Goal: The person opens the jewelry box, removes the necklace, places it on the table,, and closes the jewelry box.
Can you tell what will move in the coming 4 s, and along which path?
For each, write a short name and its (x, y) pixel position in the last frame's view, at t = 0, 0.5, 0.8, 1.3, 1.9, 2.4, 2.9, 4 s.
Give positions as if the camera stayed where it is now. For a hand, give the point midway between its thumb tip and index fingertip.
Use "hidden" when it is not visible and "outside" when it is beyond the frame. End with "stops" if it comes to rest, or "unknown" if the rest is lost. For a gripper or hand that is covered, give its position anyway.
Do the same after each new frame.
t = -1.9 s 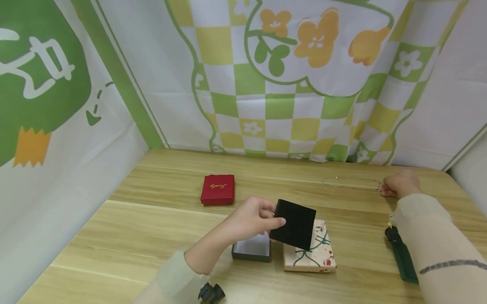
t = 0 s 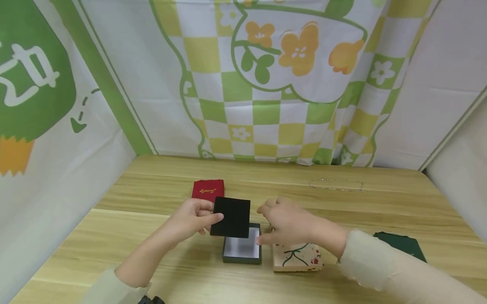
black foam insert: (231, 217) (227, 222) (227, 225) (226, 224) (231, 210) (247, 204) (258, 202) (269, 197)
dark green box base: (242, 244) (242, 244) (242, 243) (241, 237) (254, 208) (261, 206) (268, 204) (272, 199)
left hand: (208, 217) (208, 222) (207, 223) (209, 223) (212, 211) (225, 206) (242, 202) (254, 190)
right hand: (250, 223) (246, 236) (246, 240) (244, 231) (253, 206) (263, 205) (268, 204) (271, 198)

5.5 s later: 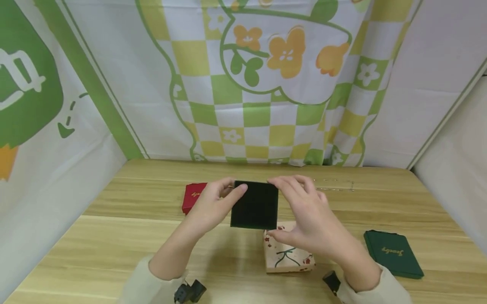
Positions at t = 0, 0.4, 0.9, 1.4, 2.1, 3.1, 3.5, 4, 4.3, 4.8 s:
black foam insert: (254, 204) (256, 203) (257, 202) (266, 197) (271, 198) (270, 195) (268, 193) (260, 185) (257, 186) (253, 189)
dark green box base: (254, 206) (256, 205) (257, 205) (266, 200) (271, 200) (270, 197) (268, 195) (260, 188) (257, 189) (254, 191)
left hand: (240, 191) (243, 194) (242, 195) (245, 199) (250, 198) (247, 195) (246, 193) (237, 187) (235, 189) (234, 192)
right hand: (261, 205) (262, 205) (262, 203) (271, 200) (276, 198) (303, 190) (336, 192) (363, 229) (366, 238) (375, 247)

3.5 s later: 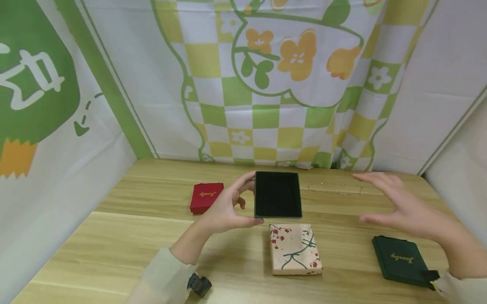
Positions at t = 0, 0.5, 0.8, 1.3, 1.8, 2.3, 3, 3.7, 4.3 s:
black foam insert: (277, 194) (268, 187) (265, 187) (262, 190) (266, 196) (267, 196) (274, 202) hidden hidden
dark green box base: (277, 196) (268, 189) (265, 190) (263, 192) (267, 199) (267, 199) (274, 204) (261, 208) hidden
green lid with gold lettering: (402, 261) (402, 261) (402, 261) (401, 257) (395, 247) (372, 209) (318, 195) (287, 203) (281, 202)
left hand: (254, 194) (246, 188) (244, 189) (243, 192) (246, 197) (246, 196) (254, 202) (259, 205) (260, 205)
right hand: (345, 195) (372, 233) (374, 242) (384, 251) (378, 242) (354, 208) (300, 194) (270, 201) (267, 202)

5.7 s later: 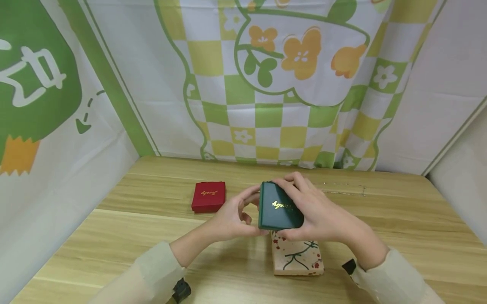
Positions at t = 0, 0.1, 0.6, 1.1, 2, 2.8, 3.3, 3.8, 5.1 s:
green lid with gold lettering: (282, 206) (281, 206) (280, 199) (281, 202) (279, 175) (282, 175) stops
left hand: (260, 204) (260, 204) (259, 199) (257, 196) (257, 171) (264, 174) (268, 180) (264, 177) (266, 223)
right hand: (267, 205) (266, 205) (282, 185) (282, 190) (288, 174) (289, 175) (288, 181) (289, 180) (303, 206)

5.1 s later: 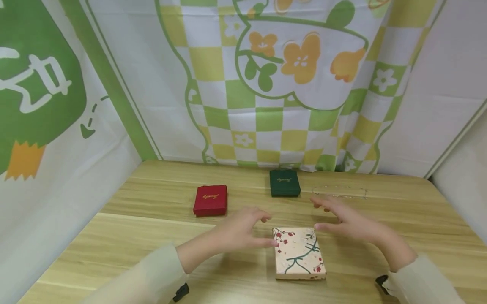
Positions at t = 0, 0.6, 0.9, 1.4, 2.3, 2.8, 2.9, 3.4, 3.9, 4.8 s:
cream floral box lid: (298, 252) (298, 252) (299, 251) (299, 240) (294, 214) (294, 213) (294, 213) (294, 214) (294, 215) (289, 215)
left hand: (267, 226) (273, 245) (274, 248) (274, 238) (266, 214) (265, 212) (264, 211) (265, 213) (264, 215) (260, 217)
right hand: (304, 209) (306, 238) (300, 245) (301, 239) (297, 216) stops

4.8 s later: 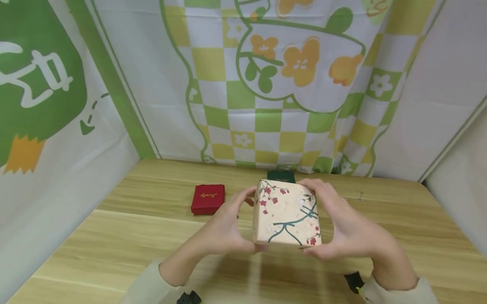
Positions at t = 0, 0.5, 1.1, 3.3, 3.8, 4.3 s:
cream floral box lid: (287, 214) (296, 205) (305, 210) hidden (351, 279) (351, 279)
cream box base with necklace insert: hidden (258, 210) (269, 208) (270, 214) (273, 214) (274, 215)
left hand: (258, 215) (255, 208) (253, 207) (247, 212) (249, 211) (251, 212)
right hand: (292, 215) (300, 209) (303, 212) unknown

